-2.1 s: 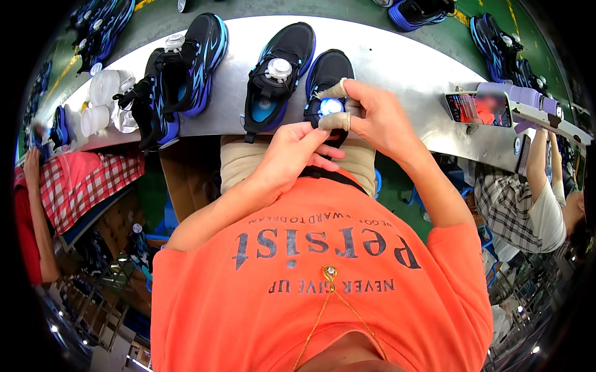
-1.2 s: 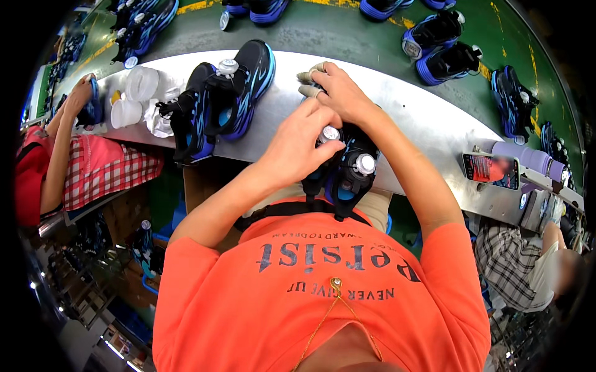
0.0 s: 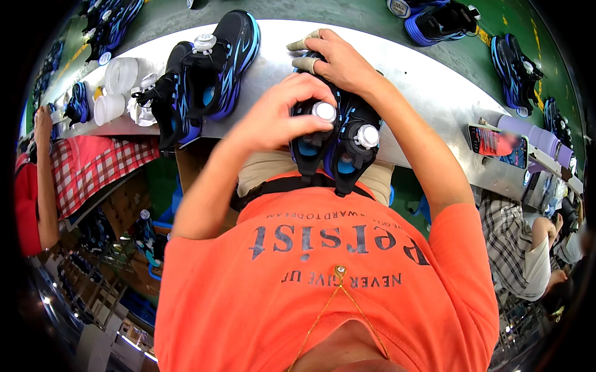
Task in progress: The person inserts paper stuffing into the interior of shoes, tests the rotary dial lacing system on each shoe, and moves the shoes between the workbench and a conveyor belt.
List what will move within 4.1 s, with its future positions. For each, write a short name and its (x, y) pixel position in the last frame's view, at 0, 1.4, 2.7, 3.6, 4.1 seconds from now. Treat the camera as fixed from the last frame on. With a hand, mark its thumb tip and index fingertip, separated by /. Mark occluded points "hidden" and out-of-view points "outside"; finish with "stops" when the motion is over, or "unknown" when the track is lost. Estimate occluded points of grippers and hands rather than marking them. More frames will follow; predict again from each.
black and blue dial sneaker: (315, 126) (341, 94) (356, 25) outside outside
black and blue dial sneaker: (356, 139) (396, 107) (410, 54) outside outside
black and blue dial sneaker: hidden outside outside (343, 56) (343, 56)
black and blue dial sneaker: hidden outside outside (389, 115) (374, 114)
left hand: (322, 129)/(328, 106) (372, 160)/(363, 154) (392, 76)/(380, 77) (298, 70)/(293, 56) (343, 90)/(338, 87)
right hand: (310, 65)/(295, 47) outside outside (373, 205)/(357, 184) (378, 127)/(369, 90)

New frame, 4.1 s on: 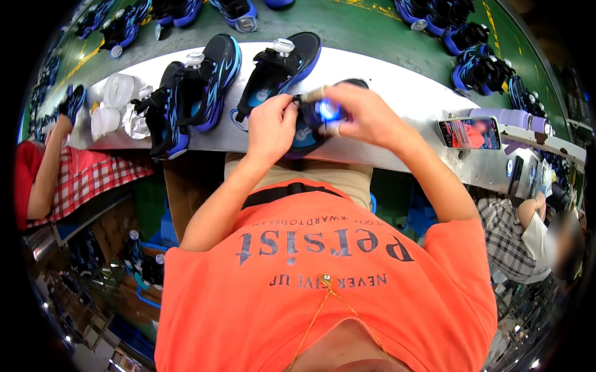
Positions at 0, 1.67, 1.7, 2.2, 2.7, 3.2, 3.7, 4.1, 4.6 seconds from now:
black and blue dial sneaker: (278, 74) (258, 77) (260, 74) (268, 103) (279, 98) (281, 96) (292, 100) (297, 102) (290, 101)
black and blue dial sneaker: (321, 119) (312, 127) (312, 127) (312, 127) (312, 127) (312, 127) (320, 124) (322, 127) (328, 125)
left hand: (295, 103)/(292, 102) (230, 79)/(230, 66) (233, 78)/(231, 66) (245, 83)/(250, 80) (263, 111)/(259, 117) (268, 111)/(261, 116) (296, 108)/(307, 93) (290, 99)/(297, 84) (323, 151)/(324, 157)
right hand: (326, 130)/(313, 99) (283, 50)/(252, 39) (274, 59)/(241, 49) (278, 110)/(260, 92) (284, 98)/(271, 82) (280, 104)/(282, 86) (320, 131)/(319, 103) (325, 138)/(326, 109) (334, 138)/(324, 114)

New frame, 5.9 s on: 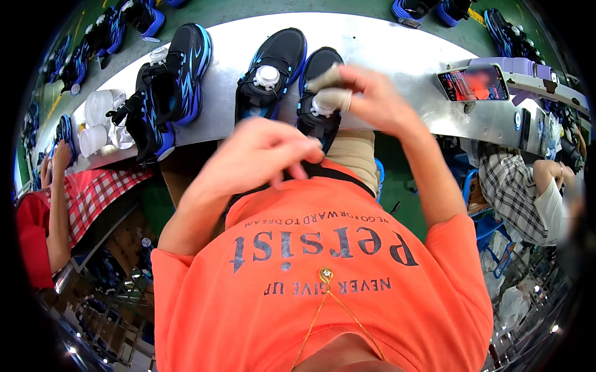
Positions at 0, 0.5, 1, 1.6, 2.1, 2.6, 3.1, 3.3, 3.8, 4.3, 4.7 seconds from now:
black and blue dial sneaker: (269, 82) (279, 114) (275, 111) (272, 111) (265, 116) (268, 110) (256, 68) (271, 73) outside outside outside
black and blue dial sneaker: (319, 102) (322, 115) (322, 115) (322, 115) (322, 115) (322, 115) (318, 91) (329, 92) outside outside outside
black and blue dial sneaker: hidden hidden hidden hidden hidden outside outside outside outside (257, 19) (242, 17)
black and blue dial sneaker: hidden hidden hidden hidden hidden outside outside outside outside (325, 21) (310, 62)
left hand: (309, 151)/(314, 153) (283, 115)/(294, 78) (276, 116)/(277, 83) (276, 118)/(259, 88) (262, 131)/(281, 111) (271, 121)/(277, 98) (315, 135)/(306, 123) (325, 149)/(322, 136) outside (244, 44)/(241, 23) (270, 83)/(278, 62)
right hand: (322, 102)/(312, 89) (255, 44)/(250, 37) (256, 43)/(247, 36) (258, 45)/(248, 39) (249, 55)/(239, 47) (250, 55)/(242, 48) outside outside outside (268, 91)/(256, 65) (289, 133)/(269, 119)

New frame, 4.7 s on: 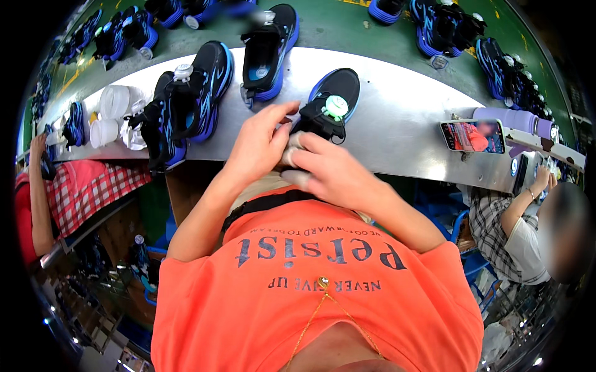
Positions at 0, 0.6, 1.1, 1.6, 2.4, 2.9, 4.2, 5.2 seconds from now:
black and blue dial sneaker: (269, 51) (269, 51) (269, 51) (269, 51) (262, 62) (274, 105) (273, 109) (293, 127)
black and blue dial sneaker: (326, 113) (311, 120) (309, 125) (309, 120) (309, 146) (309, 146) (309, 146) (340, 132)
left hand: (286, 125)/(296, 106) (289, 110)/(289, 103) (285, 101)/(281, 106) (303, 139)/(298, 149) (246, 65)/(244, 55) (248, 91)/(249, 89) (273, 136)/(276, 142) (327, 184)/(329, 168)
right hand: (300, 177)/(283, 163) (323, 128)/(309, 96) (325, 132)/(316, 104) (322, 126)/(315, 105) (287, 31)/(260, 17) (286, 115)/(262, 93) (299, 148)/(300, 127) (351, 145)/(337, 120)

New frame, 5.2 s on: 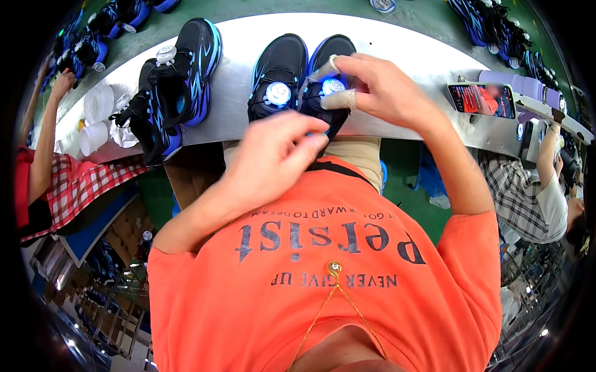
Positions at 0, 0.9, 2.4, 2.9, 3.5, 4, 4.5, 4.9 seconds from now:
black and blue dial sneaker: (277, 88) (277, 88) (274, 107) (273, 107) (264, 78) stops
black and blue dial sneaker: (328, 88) (330, 85) (312, 83) stops
left hand: (314, 140)/(317, 124) (326, 114)/(336, 122) (274, 109)/(275, 75) (276, 117)/(259, 88) (310, 126)/(322, 130) (317, 110)/(329, 116) (315, 109)/(329, 115) (315, 105)/(329, 113)
right hand: (340, 100)/(322, 76) (336, 104)/(330, 84) (256, 51)/(244, 46) (256, 52)/(244, 44) (335, 80)/(307, 60) (324, 97)/(308, 73) (323, 97)/(305, 72) (312, 99)/(306, 78)

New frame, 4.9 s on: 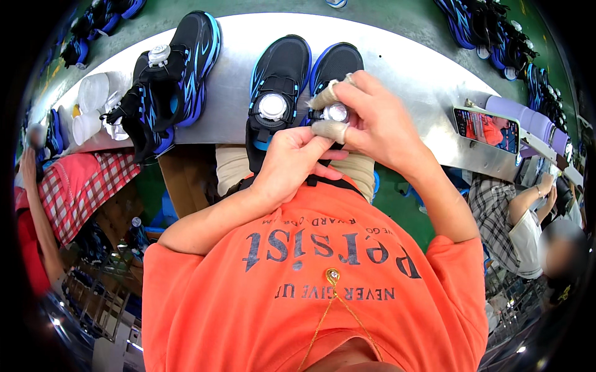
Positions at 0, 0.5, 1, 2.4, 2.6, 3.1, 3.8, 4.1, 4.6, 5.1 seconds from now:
black and blue dial sneaker: (277, 100) (277, 100) (277, 100) (261, 101) (256, 105) (263, 103) (276, 112) (277, 117) (284, 115) (296, 113)
black and blue dial sneaker: (332, 102) (332, 101) (331, 100) (343, 119) stops
left hand: (330, 131)/(341, 135) (327, 131)/(339, 133) (330, 128)/(339, 135) (304, 174)/(314, 149) (291, 171)/(303, 148) (259, 119)/(285, 122) (273, 128)/(296, 128) (276, 130)/(299, 131) (282, 129)/(305, 128) (290, 128)/(313, 126)
right hand: (329, 129)/(325, 103) (338, 128)/(341, 104) (337, 121)/(326, 93) (278, 121)/(254, 92) (281, 124)/(256, 95) (275, 120)/(267, 99) (291, 124)/(280, 99) (298, 133)/(280, 107) (300, 128)/(282, 102) (325, 119)/(321, 94)

